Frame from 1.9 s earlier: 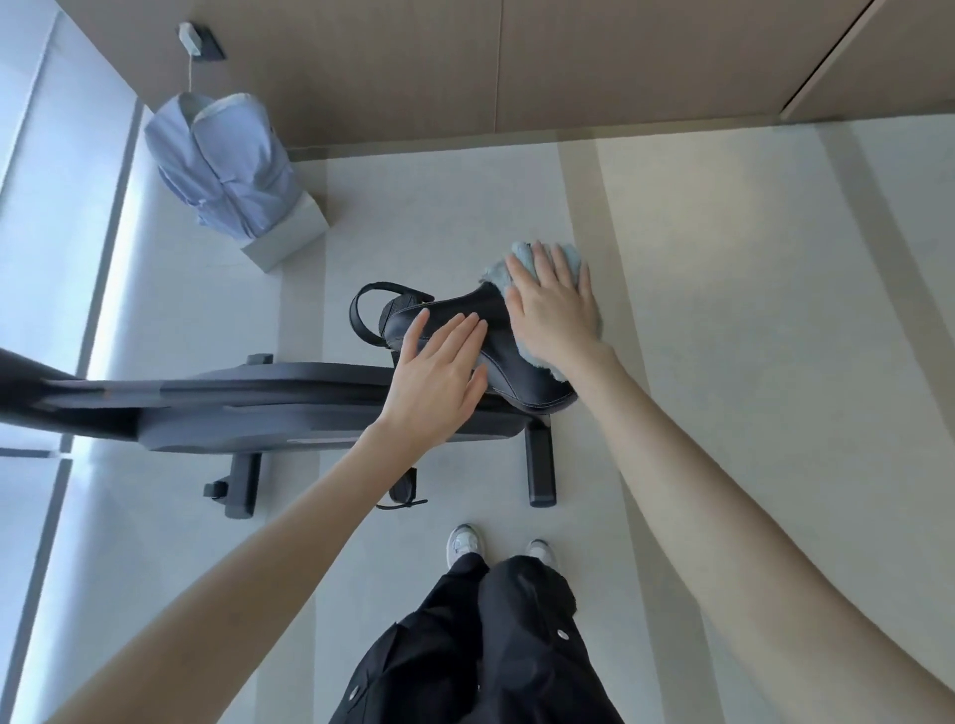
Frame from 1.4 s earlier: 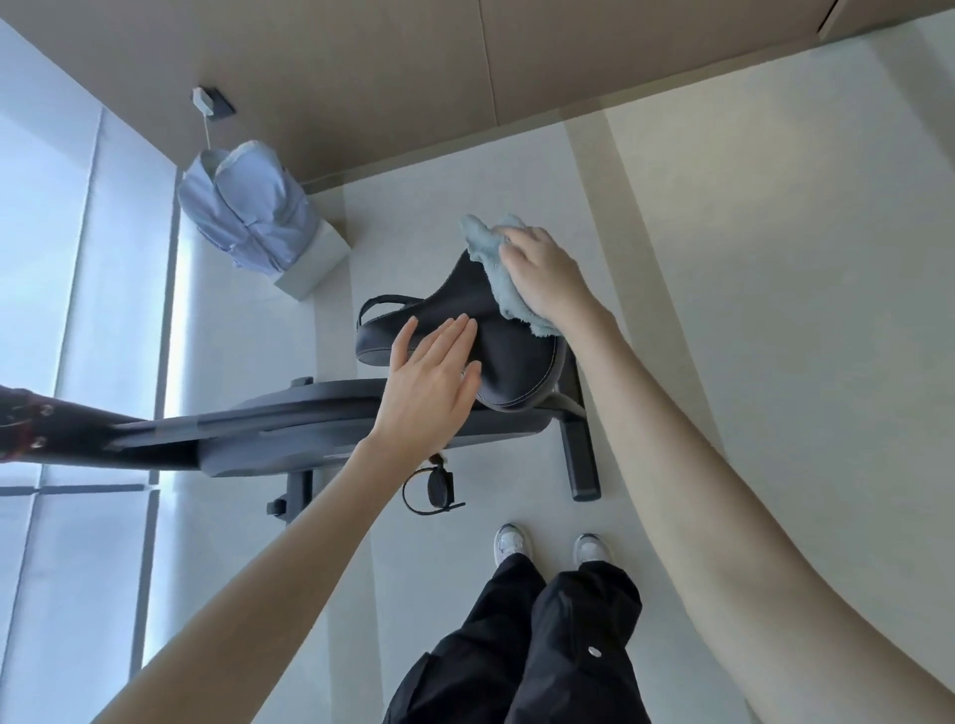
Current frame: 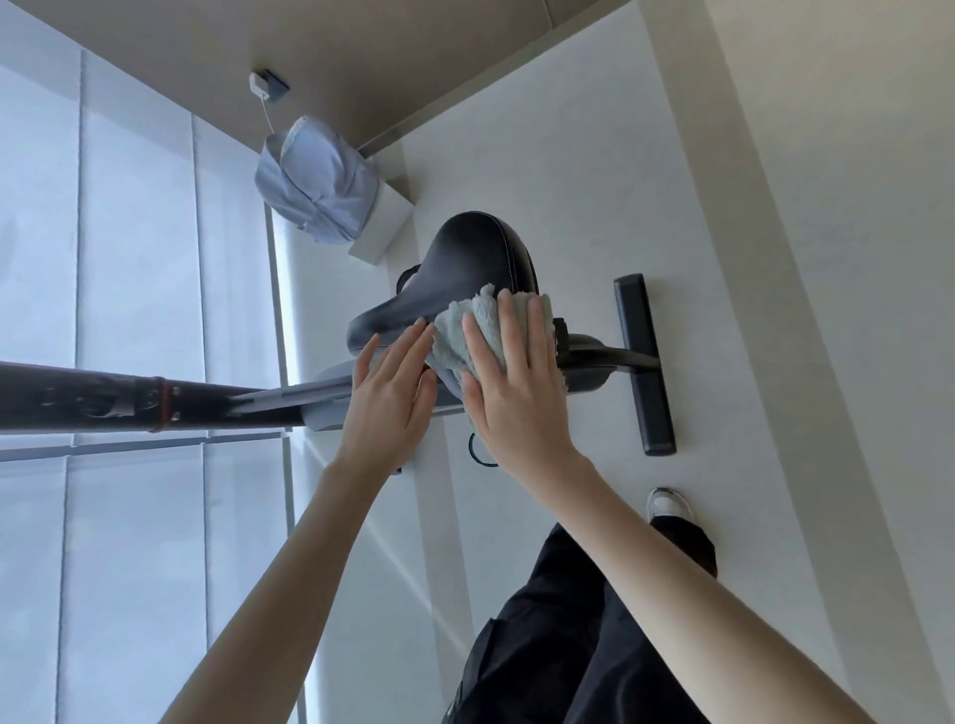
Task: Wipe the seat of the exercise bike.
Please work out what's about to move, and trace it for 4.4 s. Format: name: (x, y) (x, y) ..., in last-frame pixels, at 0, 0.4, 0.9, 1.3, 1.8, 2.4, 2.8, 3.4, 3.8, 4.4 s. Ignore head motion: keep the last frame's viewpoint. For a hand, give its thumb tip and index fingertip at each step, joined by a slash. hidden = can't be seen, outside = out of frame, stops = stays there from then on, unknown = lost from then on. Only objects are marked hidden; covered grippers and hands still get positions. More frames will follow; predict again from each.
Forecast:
light blue-grey cleaning cloth: (489, 337) (475, 280) (474, 269) (456, 346) (429, 328) (400, 333) (383, 333) (456, 357) (472, 361) (447, 288)
left hand: (425, 365)/(431, 330) (423, 366)/(429, 327) (410, 372)/(423, 333) (354, 381)/(363, 344) (350, 386)/(355, 343) (339, 387)/(332, 348) (349, 400)/(333, 365) (373, 398)/(355, 358) (372, 385)/(361, 339) (377, 381)/(360, 337)
right hand: (473, 364)/(479, 318) (461, 266)/(461, 224) (464, 263)/(467, 221) (433, 368)/(440, 320) (405, 346)/(407, 295) (375, 357)/(349, 308) (371, 357)/(334, 323) (446, 397)/(457, 379) (493, 399)/(450, 377) (400, 281)/(403, 252)

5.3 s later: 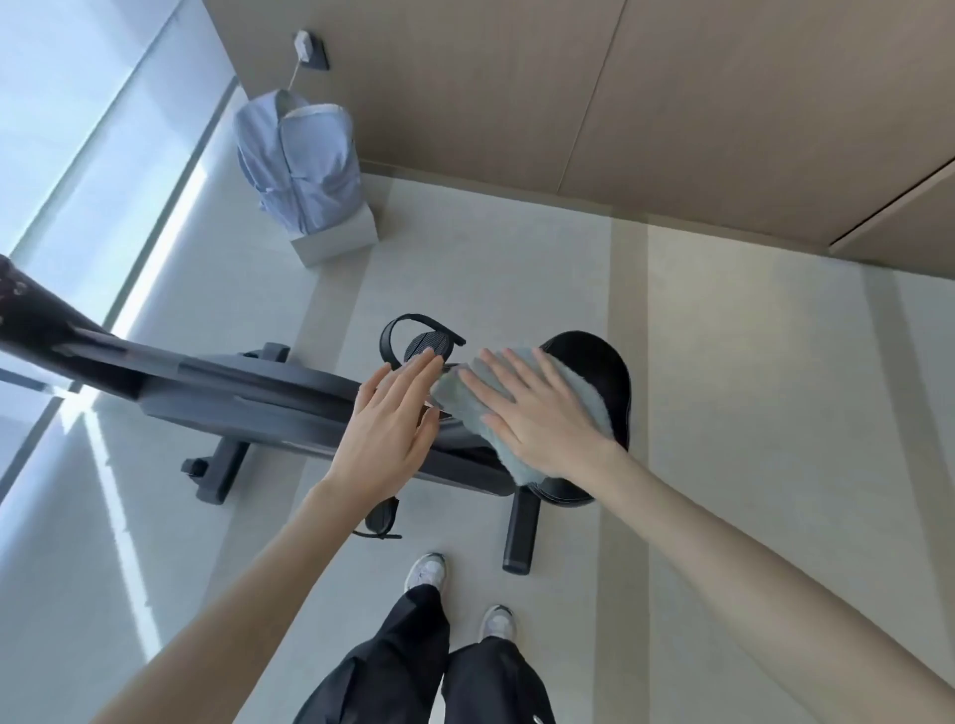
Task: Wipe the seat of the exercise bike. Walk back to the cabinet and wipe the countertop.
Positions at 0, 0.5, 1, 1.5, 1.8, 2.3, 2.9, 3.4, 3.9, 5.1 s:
light blue-grey cleaning cloth: (519, 406) (570, 432) (558, 367) (583, 387) (576, 430) (551, 426) (543, 371) (499, 409) (546, 436) outside
left hand: (431, 403)/(437, 362) (460, 417)/(468, 377) (468, 413)/(476, 384) (466, 417)/(477, 385) (467, 421)/(477, 384) (462, 421)/(470, 382) (431, 424)/(432, 380) (408, 414)/(403, 370) (459, 424)/(461, 381) (950, 683)/(951, 623)
right hand: (486, 408)/(468, 363) (543, 442)/(550, 392) (528, 339)/(536, 349) (569, 363)/(602, 335) (562, 421)/(613, 392) (514, 415)/(532, 375) (501, 347)/(511, 359) (476, 446)/(449, 397) (519, 480)/(513, 423) outside

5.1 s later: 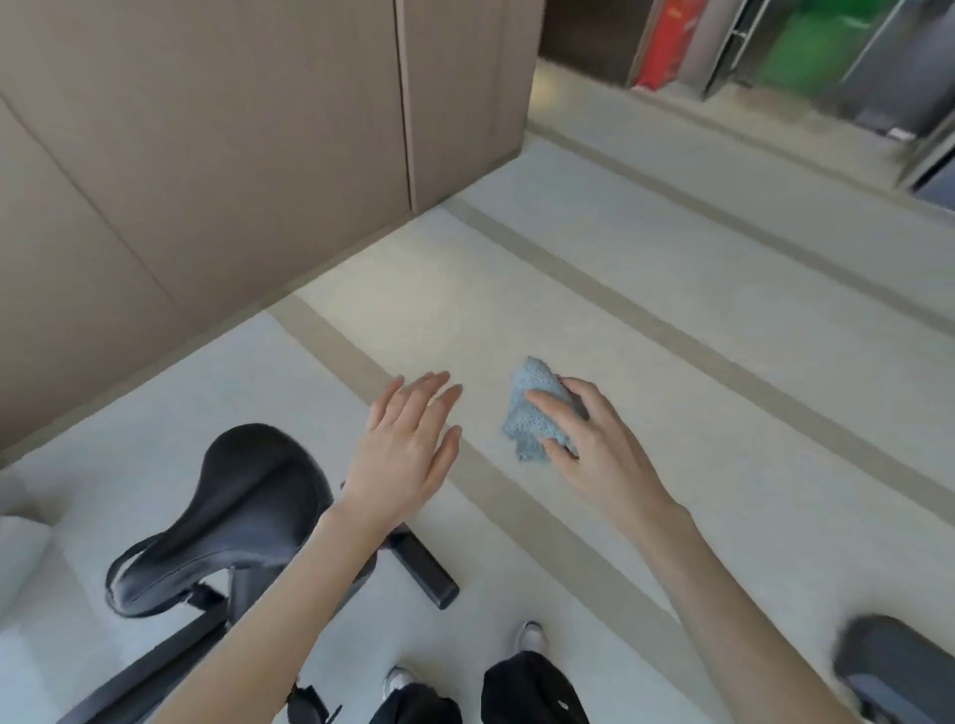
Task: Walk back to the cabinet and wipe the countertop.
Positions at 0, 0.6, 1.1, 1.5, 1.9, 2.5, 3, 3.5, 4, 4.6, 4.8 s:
light blue-grey cleaning cloth: (537, 409) outside outside outside outside outside outside outside outside outside outside
left hand: (453, 422)/(451, 393) (852, 398)/(837, 362) outside outside outside outside outside outside outside outside outside
right hand: (551, 438)/(532, 394) (946, 445)/outside outside outside outside outside outside outside outside outside outside

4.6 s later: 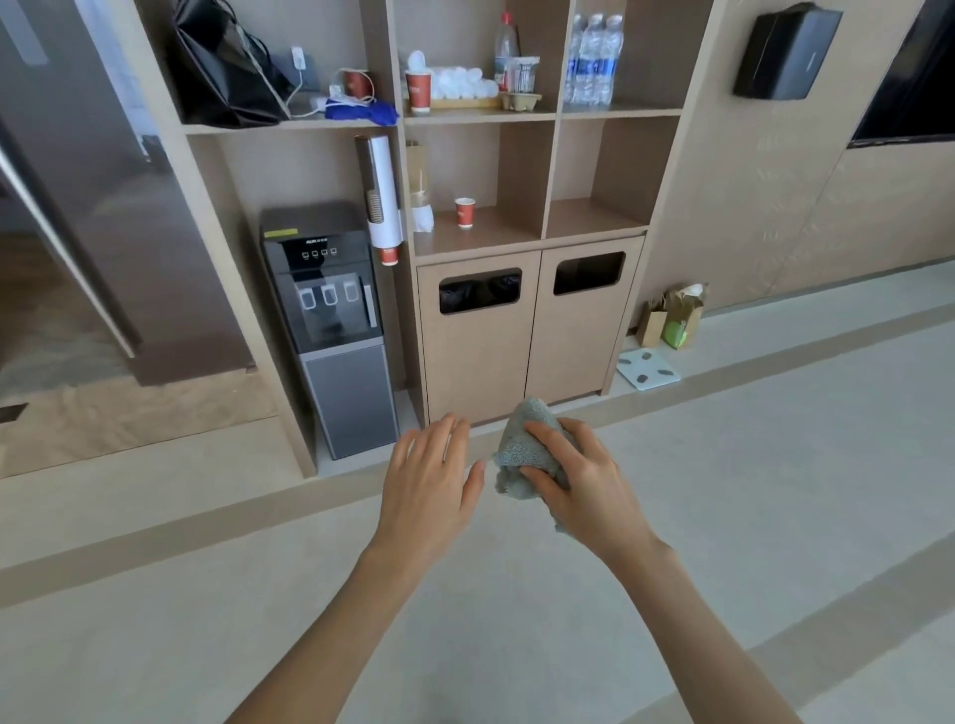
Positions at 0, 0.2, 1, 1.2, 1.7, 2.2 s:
light blue-grey cleaning cloth: (528, 449) (509, 369) (509, 224) (502, 217) (480, 205) (463, 234)
left hand: (476, 464)/(460, 427) (471, 384)/(458, 357) (482, 238)/(475, 226) (478, 228)/(470, 217) (463, 205)/(454, 206) (456, 216)/(445, 219)
right hand: (525, 467)/(531, 424) (507, 382)/(512, 350) (508, 232)/(509, 215) (502, 222)/(503, 207) (481, 210)/(479, 199) (465, 237)/(462, 232)

